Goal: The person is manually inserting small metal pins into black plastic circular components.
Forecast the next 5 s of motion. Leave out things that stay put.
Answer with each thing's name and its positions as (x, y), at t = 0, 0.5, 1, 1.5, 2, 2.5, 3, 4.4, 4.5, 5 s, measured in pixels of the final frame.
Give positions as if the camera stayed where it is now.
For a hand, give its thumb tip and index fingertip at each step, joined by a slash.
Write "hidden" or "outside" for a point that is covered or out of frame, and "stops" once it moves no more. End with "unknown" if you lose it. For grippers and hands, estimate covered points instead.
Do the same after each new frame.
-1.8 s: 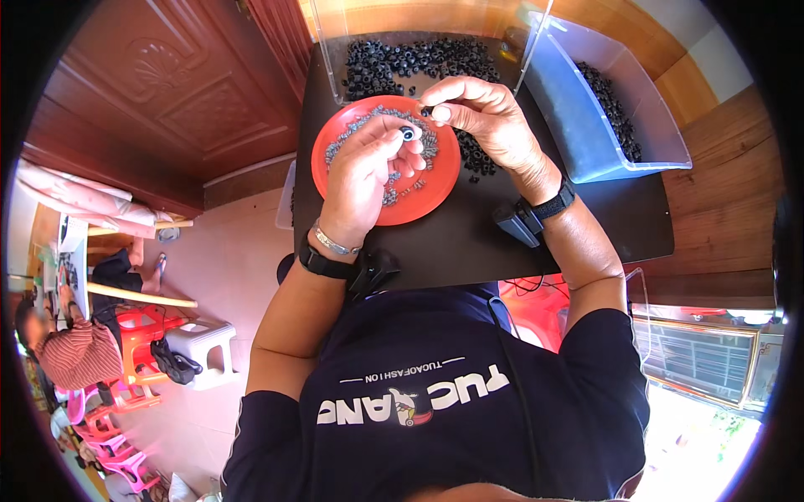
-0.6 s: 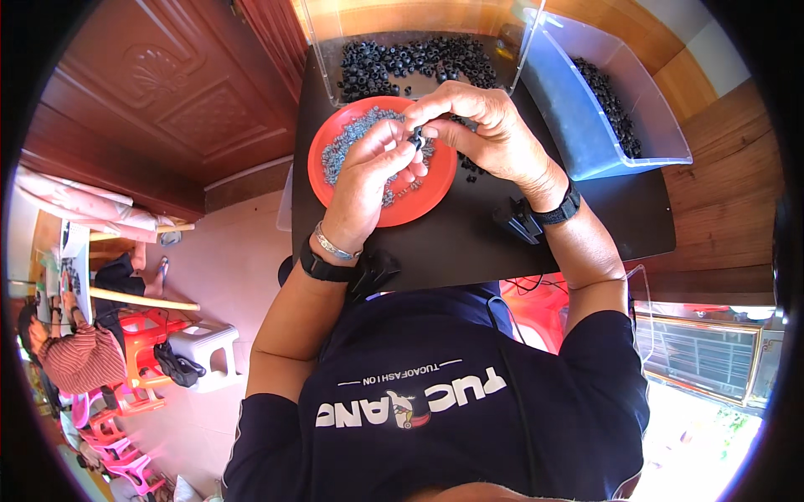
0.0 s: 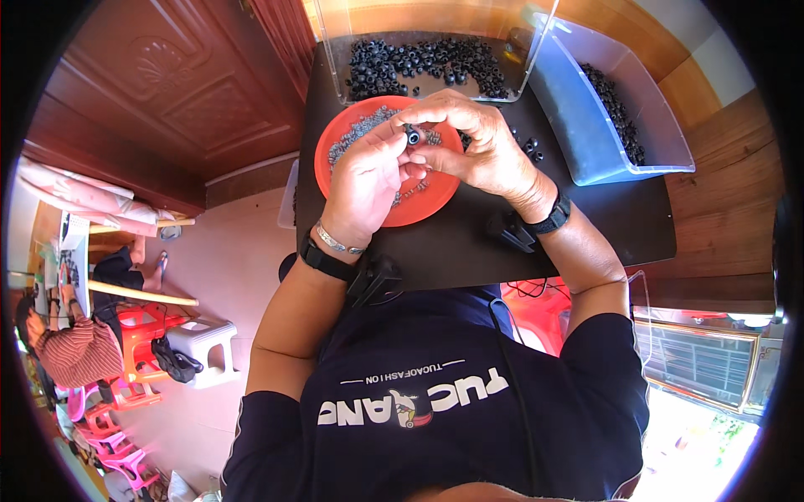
left hand: (396, 132)/(420, 119) (395, 130)/(417, 120) (394, 132)/(422, 129) (396, 133)/(425, 139) (389, 131)/(418, 127) (391, 133)/(422, 129) (393, 132)/(424, 134) (395, 126)/(416, 121) stops
right hand: (419, 156)/(404, 125) (415, 150)/(405, 116) (429, 126)/(414, 118) (433, 131)/(423, 126) (426, 132)/(411, 122) (433, 135)/(418, 124) (428, 144)/(416, 127) (409, 150)/(408, 120) (411, 154)/(408, 121) (413, 157)/(411, 124)

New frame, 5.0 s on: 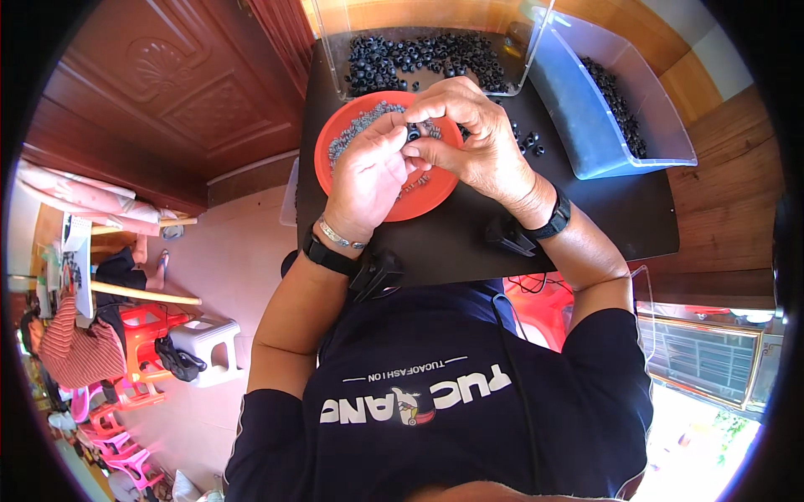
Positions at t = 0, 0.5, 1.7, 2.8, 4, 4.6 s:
left hand: (392, 125)/(415, 120) (395, 122)/(417, 117) (395, 123)/(412, 117) (393, 123)/(412, 118) (382, 120)/(393, 120) (386, 121)/(399, 125)
right hand: (413, 151)/(411, 118) (417, 144)/(410, 117) (415, 141)/(409, 110) (412, 145)/(414, 113) (619, 49)/(623, 28) (495, 116)/(495, 109)

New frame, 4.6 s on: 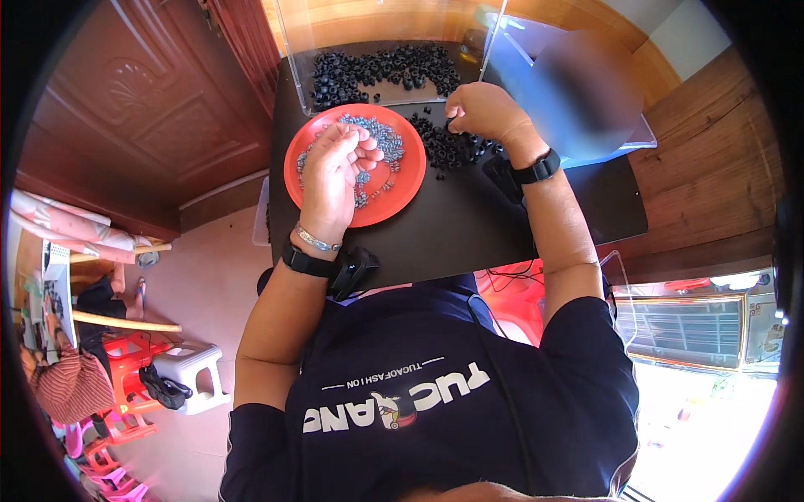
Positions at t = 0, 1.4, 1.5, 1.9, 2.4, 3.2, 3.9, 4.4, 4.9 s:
black round plastic shell: (450, 120) (369, 129) (368, 129) (363, 130) (368, 132) (324, 120) (326, 121) stops
left hand: (349, 132)/(361, 135) (353, 133)/(372, 129) (352, 133)/(371, 129) (345, 128)/(366, 125) (354, 133)/(371, 127) (309, 124)/(328, 122) (312, 123)/(327, 123) (315, 123)/(330, 122) (319, 124)/(335, 123)
right hand: (455, 121)/(454, 114) (377, 141)/(364, 114) (375, 141)/(362, 114) (373, 140)/(361, 112) (374, 144)/(368, 121) (385, 161)/(380, 158) (387, 156)/(383, 151) (375, 190)/(370, 185) (378, 193)/(374, 185)

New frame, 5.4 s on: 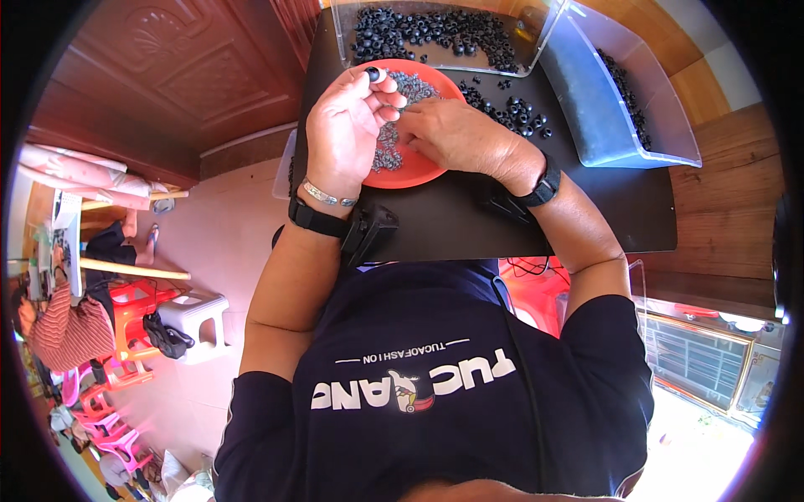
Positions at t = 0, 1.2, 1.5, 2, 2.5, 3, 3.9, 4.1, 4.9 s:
black round plastic shell: (373, 74) (426, 105) (426, 104) (408, 89) (401, 86) (395, 83) (398, 84) (397, 84) (410, 90)
small grey metal pin: hidden (430, 103) (428, 102) (409, 89) (403, 86) (396, 84) (400, 85) (398, 84) (411, 90)
small black plastic cap: hidden hidden hidden hidden hidden (459, 58) (417, 85) (417, 86) (434, 77)
left hand: (358, 76)/(378, 76) (418, 101)/(427, 107) (415, 99)/(426, 103) (394, 91)/(409, 94) unknown
right hand: (416, 145)/(411, 137) (436, 92)/(427, 97) (436, 90)/(428, 94) (465, 48)/(462, 47) (481, 69)/(477, 65) (465, 67)/(462, 65) (424, 93)/(410, 79) (426, 92)/(410, 80) (443, 76)/(429, 70)

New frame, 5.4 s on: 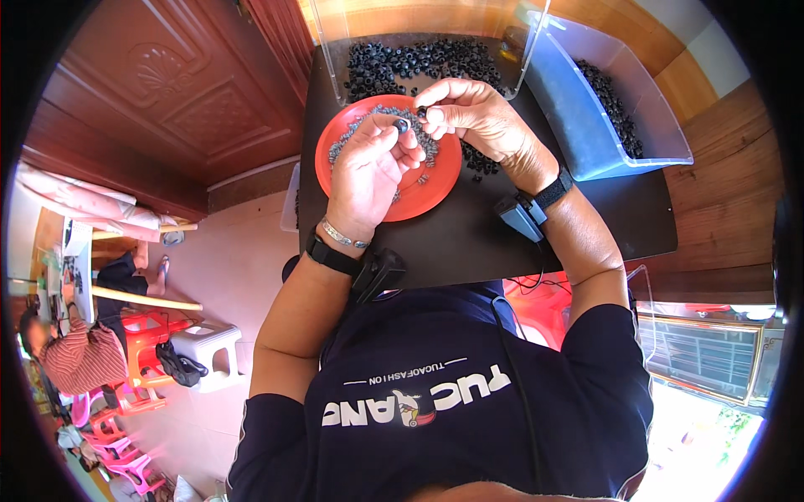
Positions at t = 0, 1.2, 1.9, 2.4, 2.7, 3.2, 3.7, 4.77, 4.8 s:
right hand: (435, 111)/(418, 104) (426, 128)/(412, 116) (409, 141)/(399, 113) (408, 146)/(395, 119) (405, 142)/(394, 115) (405, 140)/(393, 118) (405, 141)/(396, 110) (545, 65)/(542, 56) (541, 76)/(537, 67)

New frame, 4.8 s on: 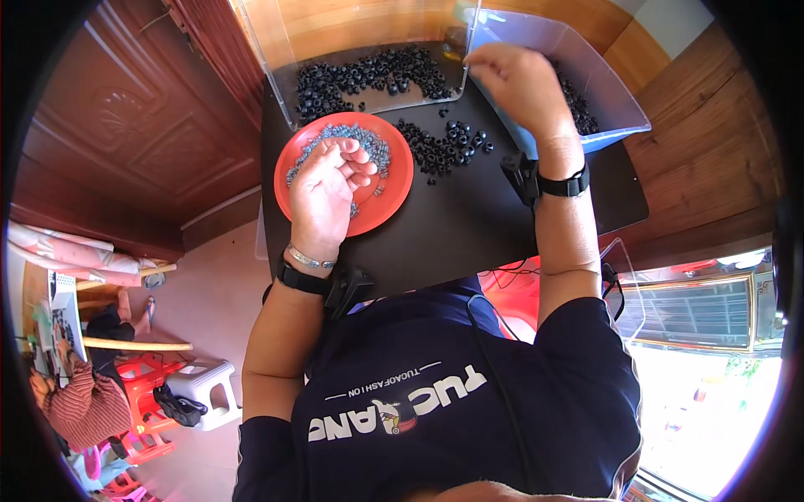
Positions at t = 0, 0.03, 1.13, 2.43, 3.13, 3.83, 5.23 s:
black round plastic shell: hidden hidden (348, 139) (343, 144) (328, 141) (310, 138) (341, 146)
left hand: (326, 147)/(349, 148) (327, 147)/(349, 148) (337, 144)/(353, 143) (325, 144)/(344, 135) (309, 139)/(335, 138) (295, 138)/(314, 142) (325, 140)/(341, 148)
right hand: (485, 60)/(482, 51) (483, 71)/(479, 63) (358, 145)/(344, 134) (349, 161)/(336, 134) (355, 137)/(345, 131) (373, 173)/(366, 168) (359, 144)/(349, 139)

